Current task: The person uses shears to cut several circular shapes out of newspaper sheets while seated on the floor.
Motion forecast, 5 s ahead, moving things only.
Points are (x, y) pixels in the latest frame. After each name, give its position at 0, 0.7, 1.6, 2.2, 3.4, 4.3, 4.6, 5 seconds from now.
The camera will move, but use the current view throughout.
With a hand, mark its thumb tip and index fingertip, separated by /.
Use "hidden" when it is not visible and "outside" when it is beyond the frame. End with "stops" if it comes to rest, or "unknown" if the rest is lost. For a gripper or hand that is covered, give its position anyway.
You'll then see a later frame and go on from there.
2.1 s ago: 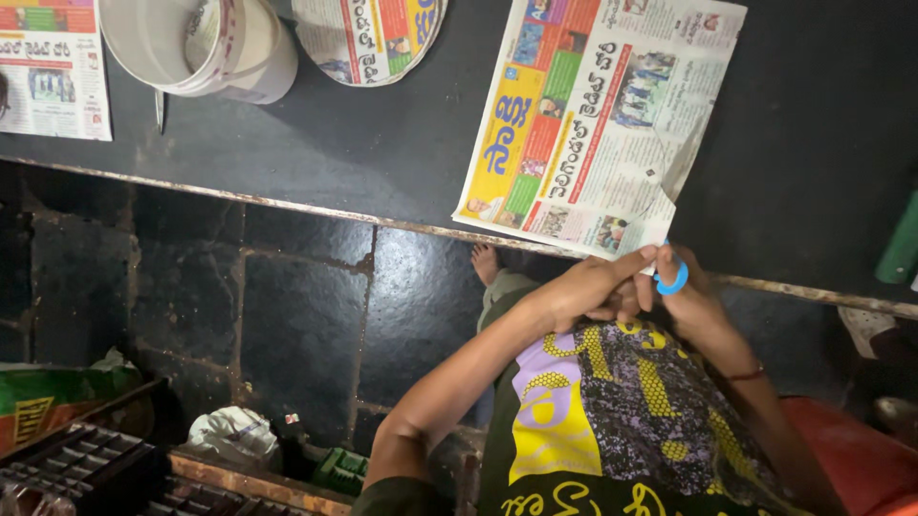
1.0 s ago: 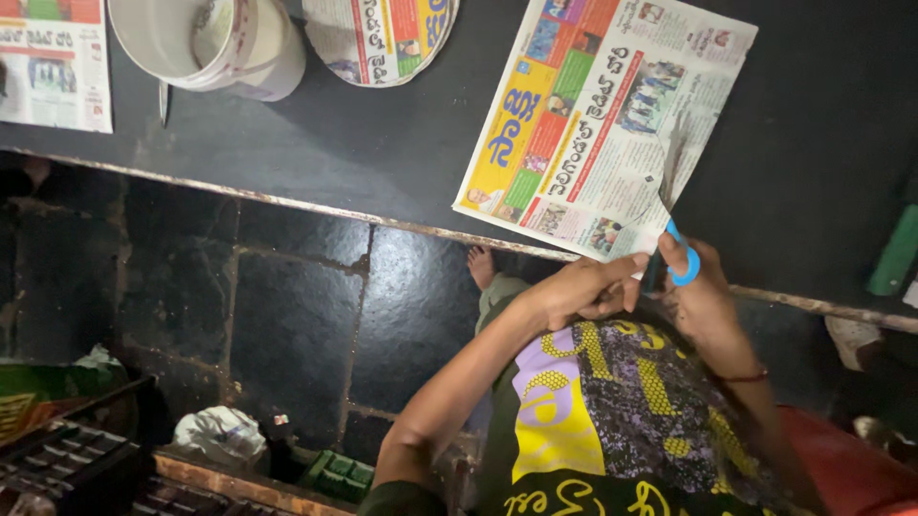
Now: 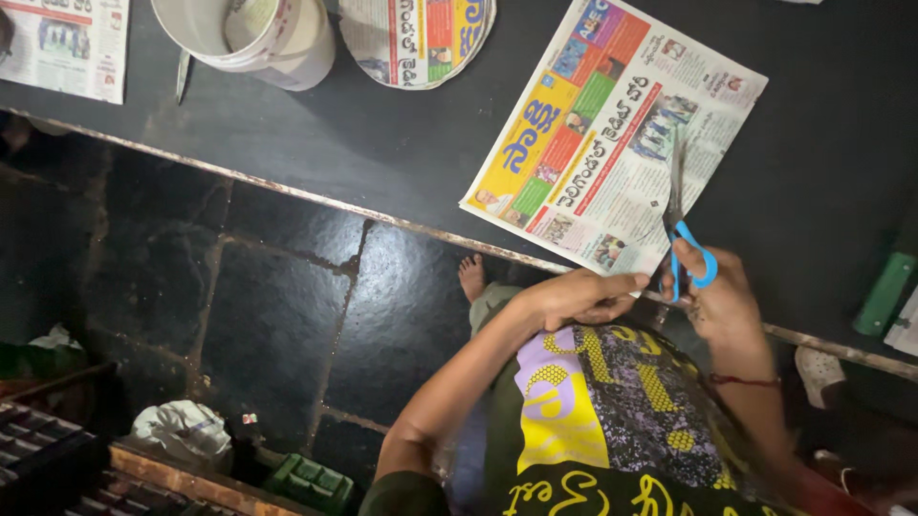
blue-handled scissors: (676, 218) (678, 218) (652, 211) (644, 208) (648, 205) (614, 209) (613, 208) (616, 198)
folded newspaper with traced circle: (612, 143) (617, 158) (594, 160) (580, 163) (572, 177) (572, 158) (578, 155) (578, 166)
left hand: (644, 278)/(604, 317) (630, 297)/(592, 318) (592, 300)/(568, 310) (570, 307)/(551, 316) (538, 324)/(513, 326) (575, 270)/(568, 237) (564, 215)/(584, 226) (578, 220)/(586, 239)
right hand: (681, 244)/(671, 264) (695, 242)/(673, 263) (656, 237)/(649, 255) (646, 238)/(645, 255) (662, 237)/(669, 248) (621, 236)/(611, 253) (616, 239)/(605, 255) (625, 221)/(603, 244)

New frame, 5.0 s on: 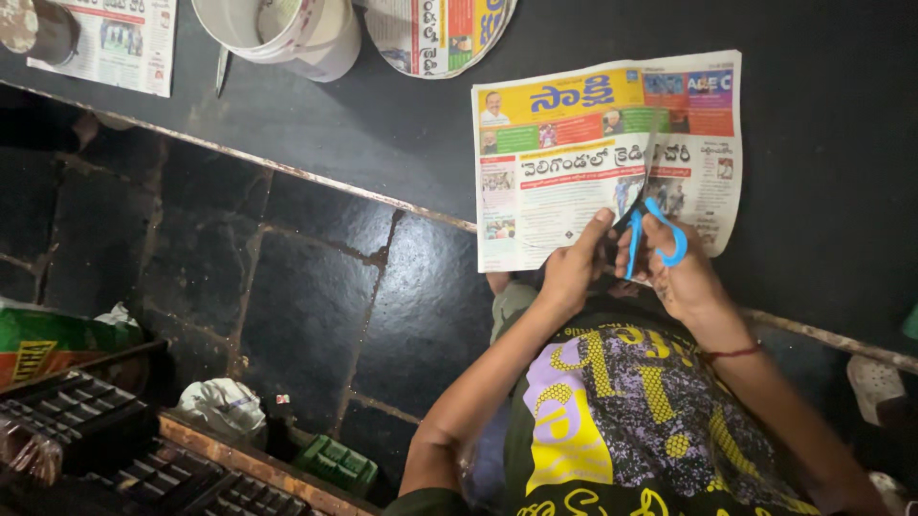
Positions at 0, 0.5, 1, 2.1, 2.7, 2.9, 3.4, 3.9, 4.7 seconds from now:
blue-handled scissors: (644, 195) (656, 192) (656, 195) (689, 175) outside outside outside outside outside
folded newspaper with traced circle: (605, 161) (615, 159) (616, 164) (657, 119) outside outside outside outside outside
left hand: (603, 217)/(611, 236) (610, 221)/(609, 247) (603, 232)/(598, 258) (628, 179)/(639, 188) (834, 119)/(827, 125) (881, 118)/(878, 134) outside outside/(911, 164) outside/(897, 165)
right hand: (653, 219)/(629, 241) (660, 219)/(645, 240) (668, 221)/(657, 245) (682, 237)/(674, 232) (899, 300)/(854, 228) (916, 305)/(892, 223) outside outside outside

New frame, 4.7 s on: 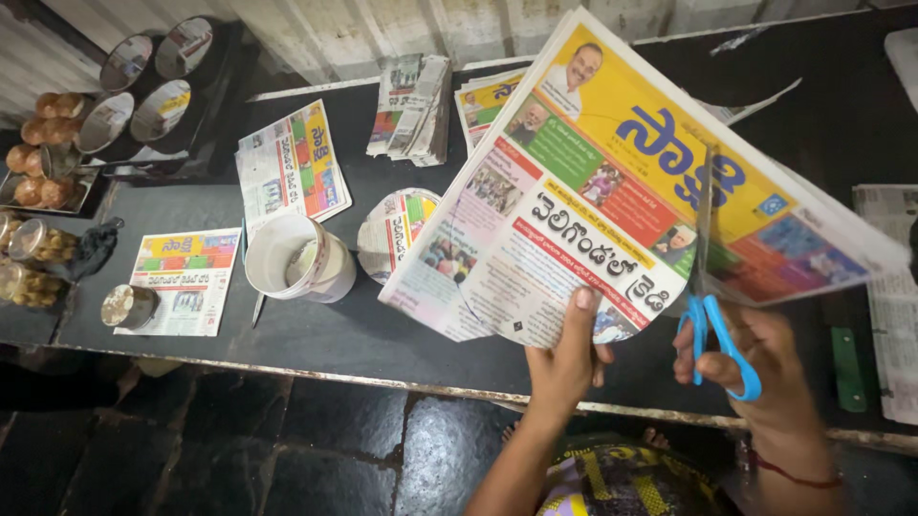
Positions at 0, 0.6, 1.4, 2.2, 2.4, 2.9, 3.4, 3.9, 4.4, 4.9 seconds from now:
blue-handled scissors: (700, 278) (704, 291) (700, 299) (652, 293) (649, 297) (642, 299) (655, 296) (654, 288) (662, 275) (670, 273)
folded newspaper with traced circle: (595, 215) (596, 241) (590, 244) (539, 220) (531, 226) (528, 239) (529, 254) (525, 255) (527, 252) (541, 246)
left hand: (586, 295)/(600, 306) (588, 316)/(596, 320) (565, 318)/(572, 315) (506, 282)/(506, 268) (497, 280)/(502, 267) (494, 300)/(517, 315) (491, 309)/(517, 328) (482, 307)/(505, 320) (474, 307)/(496, 323) (472, 302)/(494, 312)
right hand: (707, 361)/(683, 338) (723, 378)/(690, 349) (718, 387)/(691, 364) (650, 376)/(658, 358) (635, 384)/(639, 363) (646, 386)/(639, 359) (661, 384)/(655, 354) (655, 370)/(651, 343) (654, 358)/(656, 334) (666, 363)/(668, 332)

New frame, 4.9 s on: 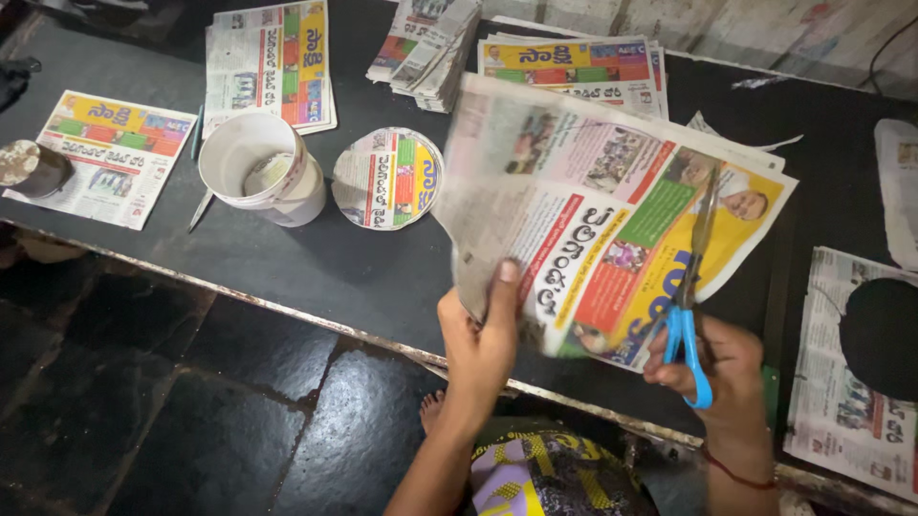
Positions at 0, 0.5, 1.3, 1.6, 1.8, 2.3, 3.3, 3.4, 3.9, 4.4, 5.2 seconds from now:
blue-handled scissors: (684, 292) (668, 292) (683, 291) (668, 289) (680, 289) (688, 296) (694, 309) (695, 318) (683, 325) (707, 330) (700, 345)
folded newspaper with traced circle: (595, 232) (584, 220) (593, 221) (582, 224) (586, 221) (588, 239) (583, 248) (587, 255) (612, 260) (610, 266) (605, 271)
left hand: (506, 270)/(520, 286) (488, 240)/(504, 244) (497, 236)/(510, 259) (493, 238)/(505, 253) (494, 239)/(504, 264) (503, 246)/(511, 245) (510, 237)/(517, 231) (510, 240)/(517, 227) (531, 252)/(545, 250) (528, 247)/(539, 256) (523, 257)/(535, 265)
right hand: (663, 374)/(659, 346) (654, 374)/(642, 332) (670, 371)/(659, 340) (655, 370)/(651, 341) (668, 370)/(656, 342) (679, 385)/(663, 345) (695, 399)/(676, 359) (719, 418)/(662, 361) (650, 389)/(664, 357) (728, 421)/(698, 387) (695, 425)/(698, 397)

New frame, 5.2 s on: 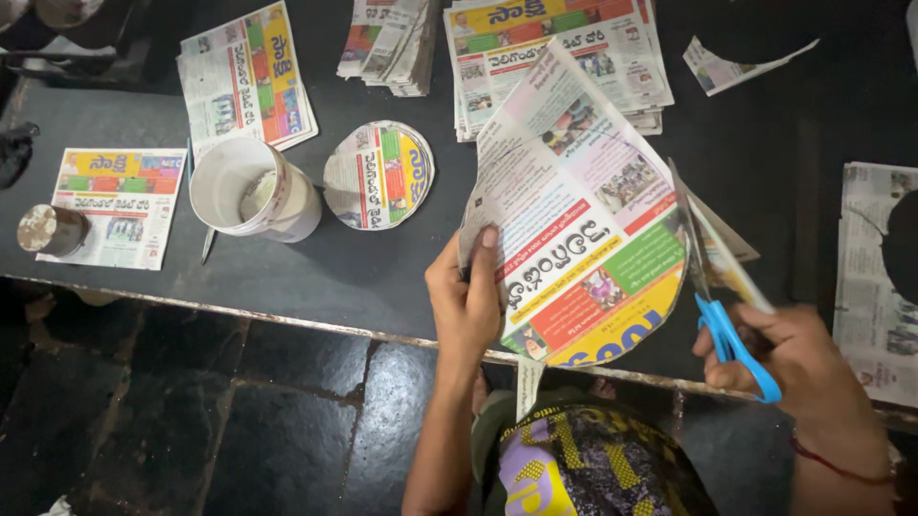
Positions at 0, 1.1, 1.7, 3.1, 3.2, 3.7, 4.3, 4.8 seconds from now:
blue-handled scissors: (703, 287) (703, 279) (706, 282) (717, 297) (722, 293) (739, 275) (743, 270) (719, 257)
folded newspaper with traced circle: (578, 236) (586, 245) (584, 272) (578, 300) (579, 299) (609, 296) (621, 295) (576, 273)
left hand: (488, 236)/(504, 241) (494, 246)/(505, 240) (500, 256)/(508, 249) (529, 265)/(526, 282) (532, 263)/(528, 281) (560, 261)/(565, 273) (583, 251)/(577, 271) (538, 224)/(549, 230)
right hand: (702, 373)/(707, 340) (693, 361)/(694, 325) (725, 373)/(699, 332) (763, 375)/(739, 353) (756, 367)/(747, 345) (771, 353)/(756, 329) (785, 337)/(773, 317) (761, 323)/(743, 295)

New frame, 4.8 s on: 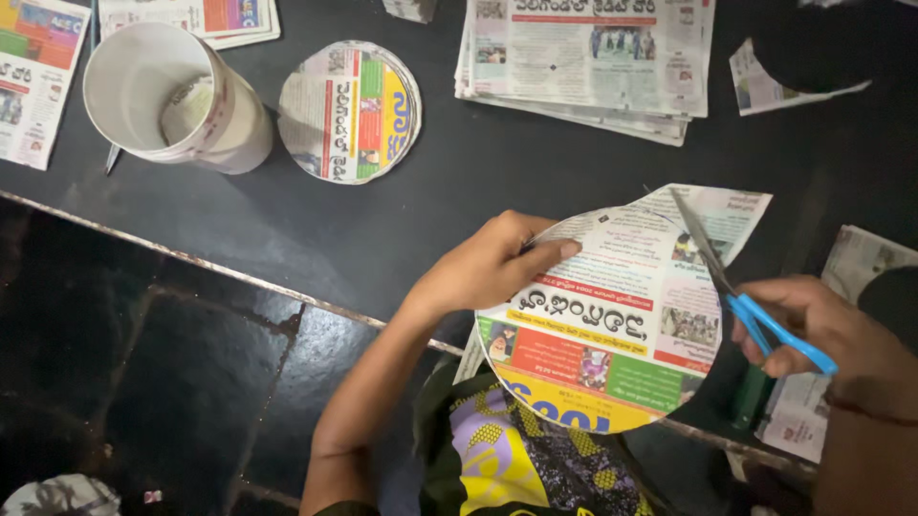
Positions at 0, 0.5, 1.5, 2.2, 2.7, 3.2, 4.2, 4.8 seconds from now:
blue-handled scissors: (727, 290) (705, 277) (665, 272) (624, 276) (632, 241) (715, 293) (655, 268) (655, 268)
folded newspaper with traced circle: (602, 312) (573, 304) (515, 326) (490, 338) (464, 321) (346, 134) (356, 160) (356, 160)
newspaper offcut with curved hole: hidden hidden (632, 305) (632, 305) (632, 305) (632, 305) (540, 308) (623, 316)
left hand: (572, 250)/(578, 250) (550, 242)/(550, 253) (501, 257)/(505, 264) (480, 269)/(485, 273) (452, 258)/(459, 262) (285, 127)/(301, 141) (480, 350)/(448, 330) (528, 328)/(548, 291)
right hand: (754, 370)/(737, 330) (749, 357)/(711, 315) (720, 344)/(716, 310) (676, 346)/(675, 318) (669, 301)/(669, 277) (671, 274)/(689, 288) (574, 336)/(574, 308) (741, 352)/(733, 349)

